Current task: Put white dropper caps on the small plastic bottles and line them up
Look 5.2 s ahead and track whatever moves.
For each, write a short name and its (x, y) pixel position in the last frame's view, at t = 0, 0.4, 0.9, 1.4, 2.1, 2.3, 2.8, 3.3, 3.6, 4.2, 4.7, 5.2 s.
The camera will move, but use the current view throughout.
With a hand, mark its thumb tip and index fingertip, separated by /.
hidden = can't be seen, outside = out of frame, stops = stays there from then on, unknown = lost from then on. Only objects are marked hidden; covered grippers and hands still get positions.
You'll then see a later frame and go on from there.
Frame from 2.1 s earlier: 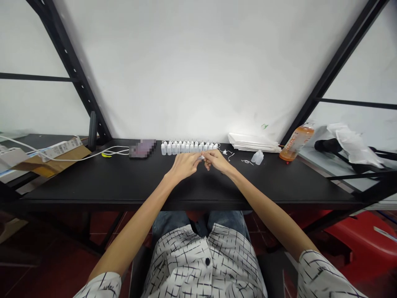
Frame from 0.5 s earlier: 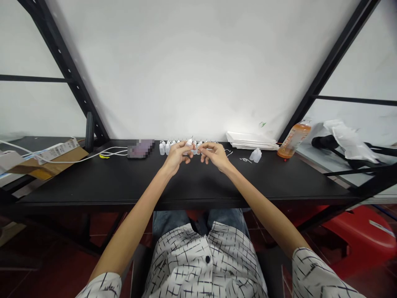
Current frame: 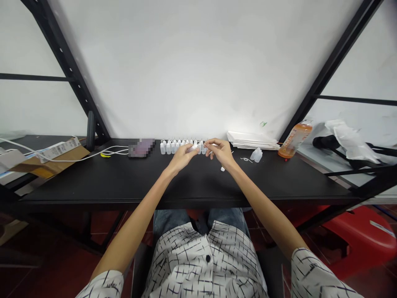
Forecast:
small plastic bottle with white dropper cap: (192, 149) (195, 151) (195, 150) (195, 150) (194, 153) (194, 153) (195, 153) (200, 152) (191, 149) (158, 150) stops
left hand: (201, 150)/(197, 153) (202, 150)/(198, 157) (202, 150)/(199, 156) (201, 151)/(199, 157) (200, 153)/(201, 155) (200, 153)/(199, 157) (202, 152)/(200, 159) (202, 155)/(201, 157) (197, 152)/(193, 152) (162, 152)/(159, 152) (162, 153)/(159, 153) (164, 155)/(158, 154)
right hand: (204, 144)/(205, 146) (202, 145)/(203, 147) (202, 146)/(203, 148) (202, 146)/(203, 148) (200, 149)/(202, 152) (199, 149)/(201, 153) (199, 150)/(202, 153) (205, 144)/(205, 147) (214, 142)/(212, 144) (222, 140)/(218, 142) stops

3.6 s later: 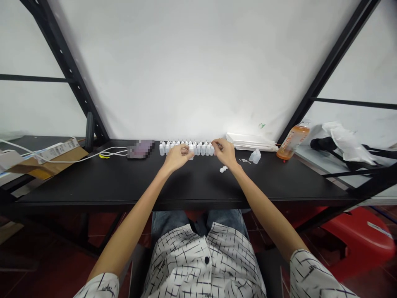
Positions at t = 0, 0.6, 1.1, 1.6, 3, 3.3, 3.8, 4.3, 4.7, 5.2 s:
small plastic bottle with white dropper cap: (190, 150) (158, 151) stops
small translucent plastic bottle: hidden hidden hidden hidden hidden hidden hidden hidden (253, 156) (249, 145)
left hand: (196, 154)/(193, 153) (161, 153)/(158, 153) (162, 154)/(158, 154) (163, 156)/(157, 155) (174, 162)/(172, 164) stops
right hand: (213, 144)/(211, 145) (221, 142)/(217, 143) (219, 143)/(215, 145) (219, 144)/(215, 145) (232, 143)/(232, 141) (243, 146)/(251, 136) (255, 146)/(255, 146) (249, 149)/(251, 152) (253, 146)/(254, 146) (245, 141)/(243, 138)

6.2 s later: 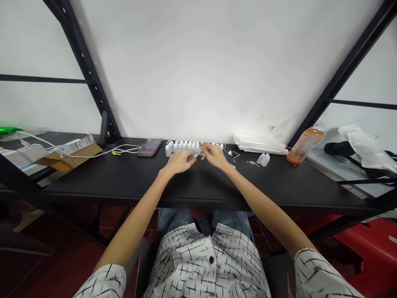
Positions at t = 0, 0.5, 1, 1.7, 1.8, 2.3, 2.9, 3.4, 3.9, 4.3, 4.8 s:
small translucent plastic bottle: (193, 157) (193, 161) (192, 162) (204, 159) (204, 160) (205, 159) (205, 159) (205, 160) (206, 160) stops
thin white plastic cap tether: (236, 156) (236, 156) (237, 157) (215, 161) (215, 162) (213, 164) (216, 166) (209, 167) (211, 168) (216, 167) (212, 168)
left hand: (194, 159)/(193, 161) (193, 163)/(194, 160) (194, 164)/(195, 161) (207, 161)/(208, 159) (207, 163)/(209, 159) (206, 161)/(209, 157) (207, 160)/(208, 159) (207, 161)/(209, 160) (207, 162)/(211, 160) (210, 158)/(212, 164) (210, 159)/(210, 166)
right hand: (201, 147)/(197, 148) (241, 149)/(237, 146) (240, 153)/(237, 148) (209, 152)/(212, 150) (208, 153)/(211, 153) (208, 155)/(207, 157) (210, 157)/(207, 157) (209, 160)/(206, 158) (212, 161)/(209, 159) stops

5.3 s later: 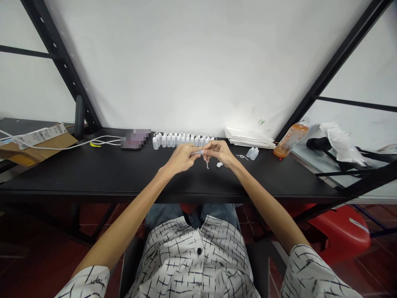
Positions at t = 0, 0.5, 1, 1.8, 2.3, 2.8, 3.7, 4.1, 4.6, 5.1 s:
small translucent plastic bottle: (198, 152) (198, 150) (197, 151) (199, 149) (198, 149) (198, 153) (196, 145) (191, 147) stops
left hand: (199, 154)/(204, 155) (200, 150)/(201, 152) (198, 152)/(201, 153) (196, 150)/(206, 151) (201, 151)/(203, 149) (200, 154)/(202, 153) (202, 144)/(201, 146) (195, 141)/(195, 145) (196, 142)/(197, 148) (196, 139)/(194, 151)
right hand: (203, 153)/(205, 152) (203, 151)/(203, 148) (201, 153)/(201, 153) (205, 151)/(206, 149) (204, 151)/(204, 147) (202, 154)/(200, 151) (202, 148)/(199, 148) (206, 141)/(203, 142) (219, 147)/(220, 150) (220, 158)/(222, 158)

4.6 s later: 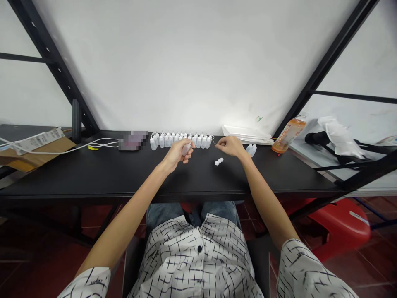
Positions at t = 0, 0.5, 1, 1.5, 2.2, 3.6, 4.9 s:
white needle-tip dropper cap: (221, 159) (221, 159) (220, 157) (220, 156) (196, 151) stops
right hand: (217, 146)/(218, 148) (218, 156)/(220, 157) (219, 155)/(220, 156) (211, 153)/(213, 153) (196, 154)/(194, 151) (193, 151)/(196, 156) (193, 148)/(197, 158)

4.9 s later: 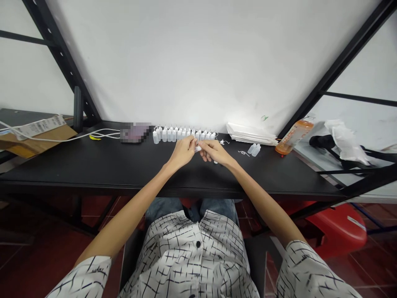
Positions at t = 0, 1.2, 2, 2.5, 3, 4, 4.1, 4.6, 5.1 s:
small translucent plastic bottle: (195, 149) (194, 149) (194, 151) (195, 153) (195, 140) stops
white needle-tip dropper cap: (198, 148) (196, 149) (198, 150) (199, 153) (200, 139) (198, 136) stops
right hand: (196, 143)/(200, 153) (193, 142)/(204, 154) (203, 127)/(202, 139) (196, 137)/(195, 138) (204, 132)/(202, 134) (203, 134)/(200, 136) (203, 134)/(200, 136) (200, 136)/(199, 139) (198, 137)/(198, 139)

